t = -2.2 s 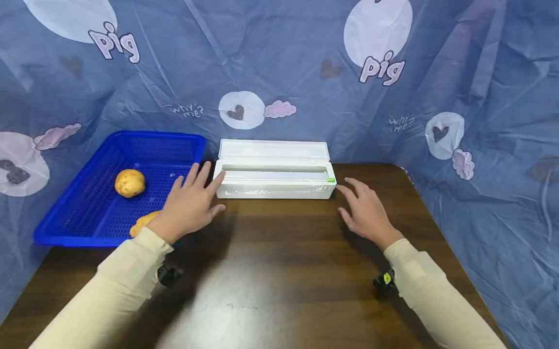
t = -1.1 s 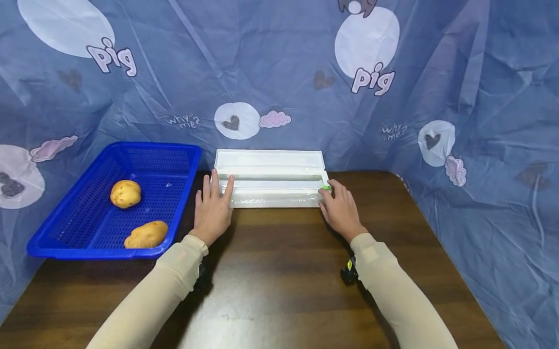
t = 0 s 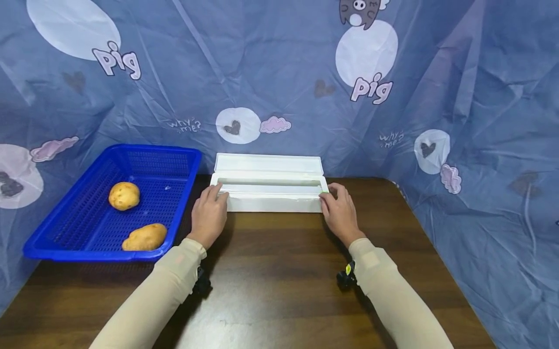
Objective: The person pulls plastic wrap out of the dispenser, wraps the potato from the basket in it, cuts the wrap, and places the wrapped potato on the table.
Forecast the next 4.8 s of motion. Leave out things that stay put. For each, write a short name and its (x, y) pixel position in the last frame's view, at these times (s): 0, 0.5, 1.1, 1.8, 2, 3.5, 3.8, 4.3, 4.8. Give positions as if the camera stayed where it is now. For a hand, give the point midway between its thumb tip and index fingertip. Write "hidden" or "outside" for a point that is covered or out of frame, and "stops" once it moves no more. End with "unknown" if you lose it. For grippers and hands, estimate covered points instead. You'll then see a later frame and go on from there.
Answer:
clear plastic wrap sheet: (272, 195) (272, 191) (273, 182) (272, 180) (272, 179) (270, 172) (270, 170) (271, 167) (272, 166)
left hand: (225, 195) (221, 187) (219, 181) (216, 173) (215, 171) (215, 159) (213, 156) (213, 151) (212, 146)
right hand: (317, 196) (317, 189) (319, 182) (320, 175) (321, 174) (325, 163) (327, 160) (329, 156) (331, 152)

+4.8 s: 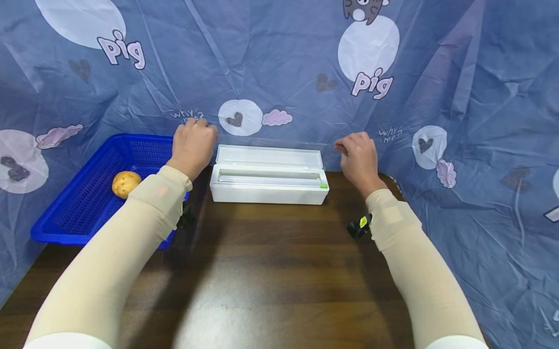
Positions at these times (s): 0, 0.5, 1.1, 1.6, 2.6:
left hand: (215, 138) (214, 133) (210, 129) (208, 127) (201, 127)
right hand: (332, 146) (333, 142) (335, 138) (337, 137) (342, 135)

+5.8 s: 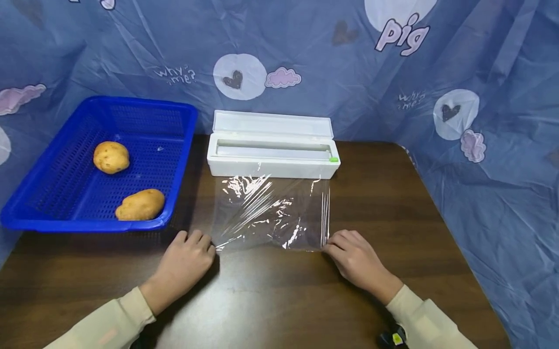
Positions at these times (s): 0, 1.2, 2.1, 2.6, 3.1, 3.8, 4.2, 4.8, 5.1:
oblong potato: (141, 206) (141, 206) (141, 206) (141, 206) (141, 206) (141, 202) (197, 204) (282, 208) (282, 218)
left hand: (209, 246) (208, 253) (207, 260) (209, 252) (221, 239) (152, 197) unknown
right hand: (320, 246) (330, 252) (337, 262) (342, 234) (322, 194) (345, 197) (349, 197) (329, 206) (312, 212)

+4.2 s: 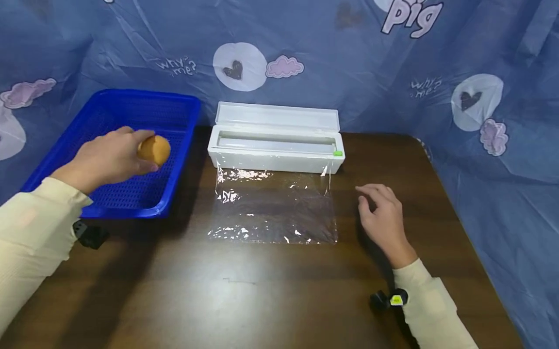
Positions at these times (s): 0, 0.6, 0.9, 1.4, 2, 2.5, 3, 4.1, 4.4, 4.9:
oblong potato: (194, 197) (278, 202) (280, 213) (280, 216) (281, 216) (283, 215) (282, 215) (282, 218) (283, 217) (281, 214)
right hand: (352, 192) (330, 201) (312, 206) (293, 234) (293, 229) (292, 228) (295, 230) (292, 222) (282, 219) (281, 210)

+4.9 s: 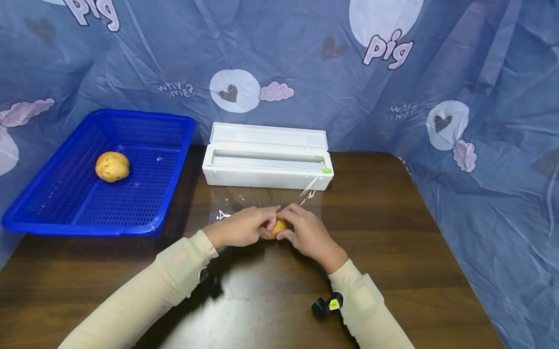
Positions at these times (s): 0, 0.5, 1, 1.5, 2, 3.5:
oblong potato: (274, 227) (272, 220) (274, 213) (278, 211) (277, 206) (274, 203)
left hand: (266, 227) (269, 215) unknown
right hand: (273, 224) (274, 214) (276, 205) (275, 201) (279, 198) (325, 172)

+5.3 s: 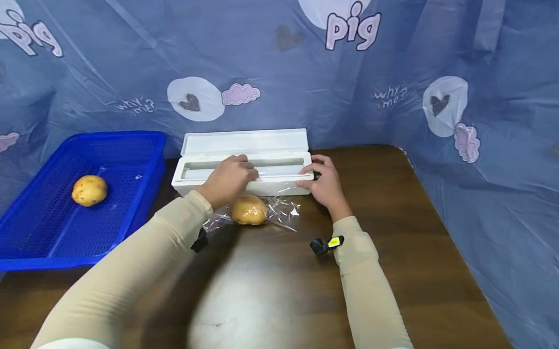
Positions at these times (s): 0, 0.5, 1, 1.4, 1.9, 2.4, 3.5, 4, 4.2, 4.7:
clear plastic wrap sheet: (249, 209) (249, 209) (249, 209) (249, 207) (248, 211) (247, 212) (248, 225) (242, 234) stops
oblong potato: (248, 210) (248, 210) (248, 210) (254, 208) (254, 213) (253, 214) (250, 228) (244, 236) stops
left hand: (248, 177) (186, 181) (222, 191) (252, 203) (252, 208) (251, 211) (252, 226) (246, 221) (238, 222) (236, 225)
right hand: (295, 178) (294, 178) (300, 173) (297, 169) (255, 191) unknown

